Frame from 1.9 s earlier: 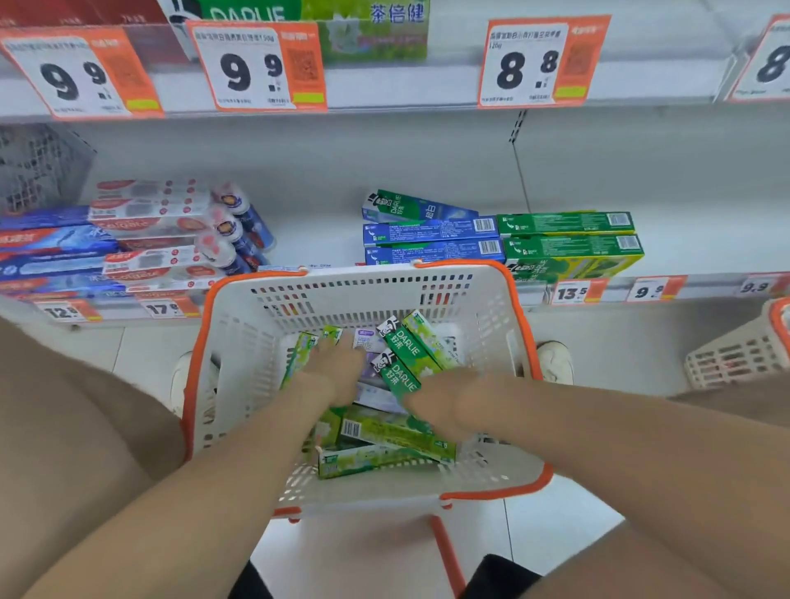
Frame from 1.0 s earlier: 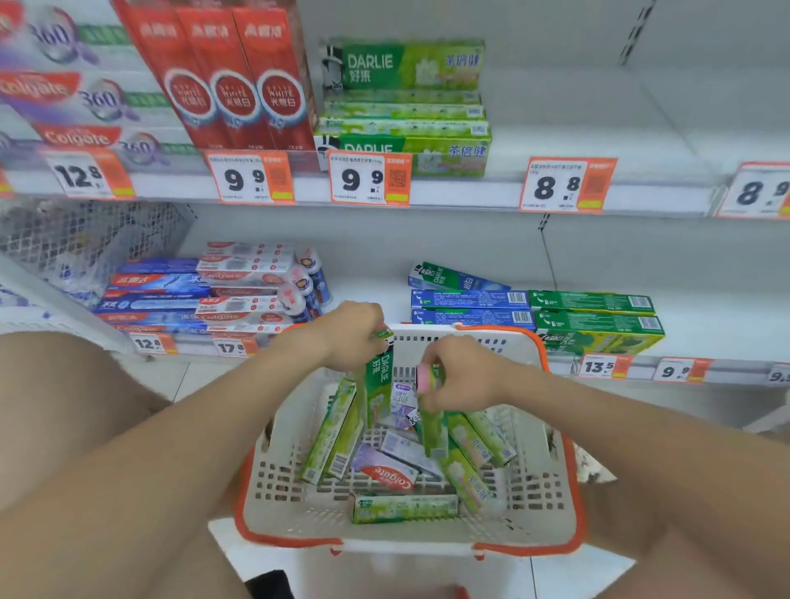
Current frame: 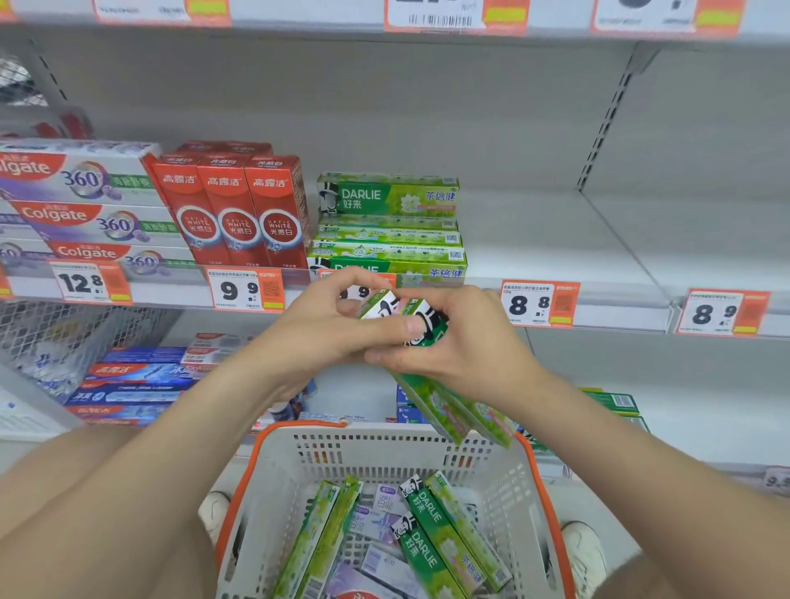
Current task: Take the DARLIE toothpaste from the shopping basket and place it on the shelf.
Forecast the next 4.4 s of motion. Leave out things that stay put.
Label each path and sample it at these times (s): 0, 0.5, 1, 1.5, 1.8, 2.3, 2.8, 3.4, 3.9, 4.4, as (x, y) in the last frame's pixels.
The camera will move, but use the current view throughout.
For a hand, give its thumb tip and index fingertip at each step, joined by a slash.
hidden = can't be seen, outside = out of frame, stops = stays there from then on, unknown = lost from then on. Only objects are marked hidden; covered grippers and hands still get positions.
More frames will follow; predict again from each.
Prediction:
green DARLIE toothpaste box: (463, 377) (468, 339) (418, 214) (382, 227) (405, 225) (397, 218) (392, 210) stops
green DARLIE toothpaste box: (422, 383) (434, 363) (416, 168) (372, 191) (389, 188) stops
green DARLIE toothpaste box: (427, 563) (427, 563) (427, 563) (427, 563) (427, 563) (427, 563) (427, 563) (427, 563) (496, 547) outside
green DARLIE toothpaste box: (442, 534) (442, 534) (442, 534) (442, 534) (442, 534) (442, 534) (442, 534) (452, 531) (434, 553) (426, 559)
green DARLIE toothpaste box: (470, 529) (470, 529) (470, 529) (470, 529) (470, 529) (470, 529) (470, 529) (488, 531) (479, 523) (488, 552)
left hand: (421, 328)/(400, 295) (395, 287)/(384, 279) (360, 276)/(358, 257) (364, 275)/(362, 233) (402, 258)/(387, 200) (403, 245)/(377, 197) (416, 406)/(412, 397) (402, 556)/(448, 515) outside/(414, 532) outside/(401, 523)
right hand: (368, 352)/(379, 309) (455, 345)/(430, 338) (435, 249)/(451, 177) (395, 242)/(400, 184) (457, 236)/(476, 188) (470, 235)/(456, 198) (443, 401)/(451, 405) (491, 505)/(479, 502) (488, 486)/(468, 476) (477, 511)/(461, 503)

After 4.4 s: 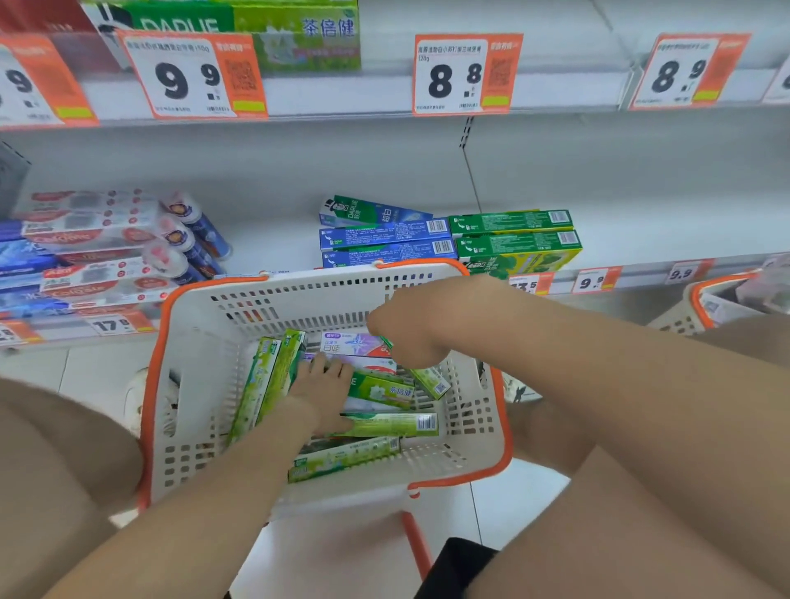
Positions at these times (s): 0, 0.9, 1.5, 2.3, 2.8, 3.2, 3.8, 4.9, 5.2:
green DARLIE toothpaste box: (383, 425) (368, 314) outside outside outside outside outside outside outside
green DARLIE toothpaste box: (254, 389) (254, 389) (254, 389) (254, 389) (254, 389) (254, 389) (254, 389) (254, 380) (304, 354)
green DARLIE toothpaste box: (281, 377) (281, 377) (281, 377) (281, 377) (281, 377) (281, 377) (281, 377) (278, 372) (327, 314)
green DARLIE toothpaste box: (368, 387) (343, 383) stops
green DARLIE toothpaste box: (420, 371) (398, 349) stops
left hand: (353, 421)/(345, 363) (370, 299)/(371, 303) (184, 64)/outside (112, 5)/outside outside outside (160, 16)/outside (301, 382)/(274, 381) (335, 329)/(318, 315)
right hand: (404, 337)/(390, 333) (425, 308)/(391, 275) (307, 88)/(338, 77) (333, 2)/outside (337, 4)/outside (345, 4)/(348, 5) (357, 17)/outside (356, 319)/(348, 319) (349, 311)/(364, 295)

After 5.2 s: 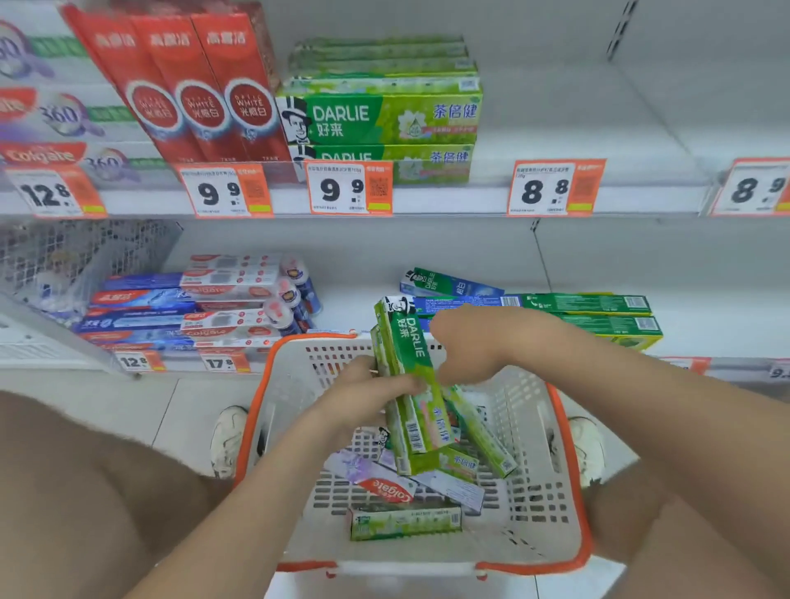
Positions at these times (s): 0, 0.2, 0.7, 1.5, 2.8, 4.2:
green DARLIE toothpaste box: (393, 408) (422, 374) (411, 223) (370, 203) (374, 164) outside
green DARLIE toothpaste box: (417, 374) (438, 324) (492, 140) (426, 186) (429, 165) (378, 30)
left hand: (423, 388)/(405, 373) (448, 333)/(422, 328) (389, 218)/(384, 192) (391, 177)/(401, 179) (366, 141)/(371, 122) (366, 144)/(348, 126)
right hand: (441, 374)/(457, 361) (408, 387)/(419, 319) (459, 194)/(456, 152) (388, 232)/(398, 171) (403, 156)/(381, 91) (388, 54)/(379, 43)

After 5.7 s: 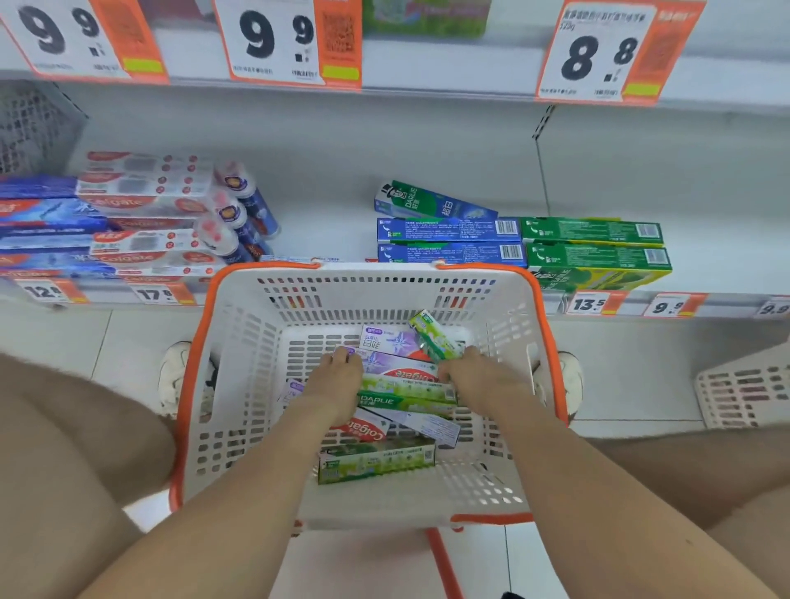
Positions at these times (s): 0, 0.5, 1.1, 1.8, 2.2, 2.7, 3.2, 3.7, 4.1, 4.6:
green DARLIE toothpaste box: (402, 395) (377, 374) (385, 139) outside outside outside outside outside outside outside
green DARLIE toothpaste box: (439, 341) (420, 324) (485, 140) outside outside stops
left hand: (350, 392)/(353, 366) (365, 328)/(362, 309) outside outside outside unknown
right hand: (472, 385)/(451, 379) (449, 334)/(448, 297) (456, 97)/(458, 100) outside outside outside outside outside outside outside

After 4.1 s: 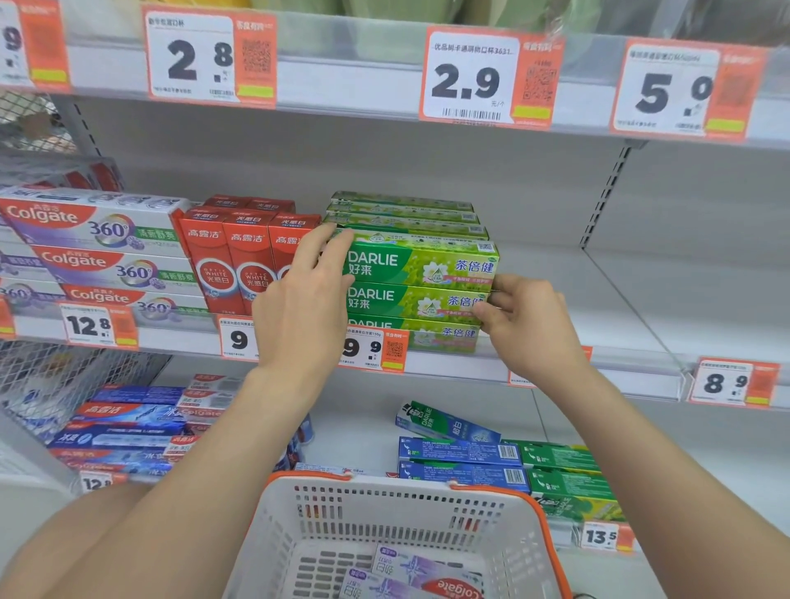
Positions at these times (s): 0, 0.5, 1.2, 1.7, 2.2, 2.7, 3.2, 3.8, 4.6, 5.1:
green DARLIE toothpaste box: outside outside outside outside (478, 519) (442, 393) (421, 245) (416, 222) stops
left hand: (345, 270)/(338, 229) (351, 273)/(347, 232) outside outside (425, 438)/(418, 463) (371, 326)/(377, 347) (317, 215)/(311, 194) (336, 234)/(309, 199) (331, 235)/(317, 192) (330, 240)/(318, 195)
right hand: (478, 308)/(463, 294) (477, 291)/(464, 290) outside outside (506, 510)/(486, 469) (463, 376)/(458, 389) (494, 274)/(512, 236) (478, 243)/(497, 198) (488, 268)/(491, 244) (473, 293)/(476, 266)

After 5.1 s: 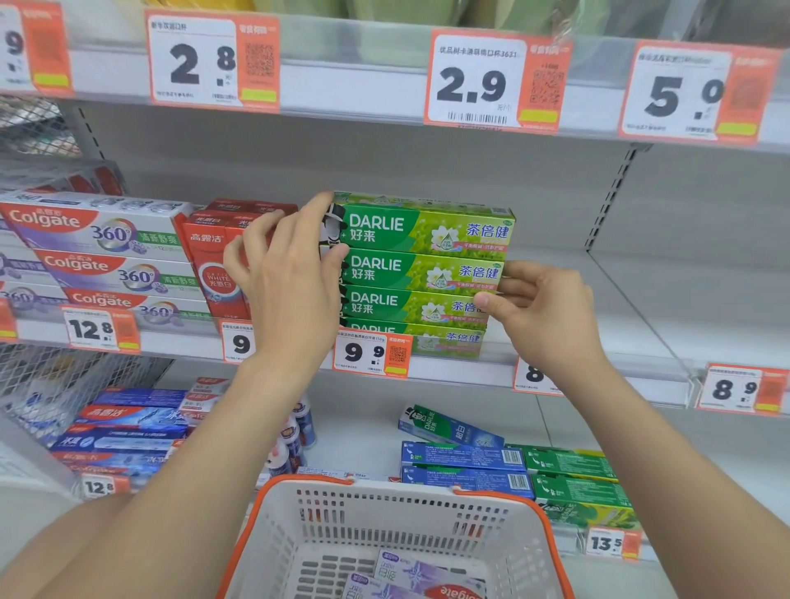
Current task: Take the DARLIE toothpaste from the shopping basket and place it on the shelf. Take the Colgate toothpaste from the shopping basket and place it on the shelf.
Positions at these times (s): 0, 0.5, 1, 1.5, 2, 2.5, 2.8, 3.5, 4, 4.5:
left hand: (333, 245)/(321, 199) (370, 300)/(360, 282) (364, 345)/(371, 338) (360, 354)/(367, 342) (407, 426)/(405, 418) (432, 597)/(423, 577) outside outside outside outside
right hand: (478, 298)/(480, 271) (465, 327)/(467, 301) (470, 332)/(474, 300) (474, 340)/(484, 301) (498, 345)/(495, 333) (521, 577)/(512, 579) outside outside outside outside

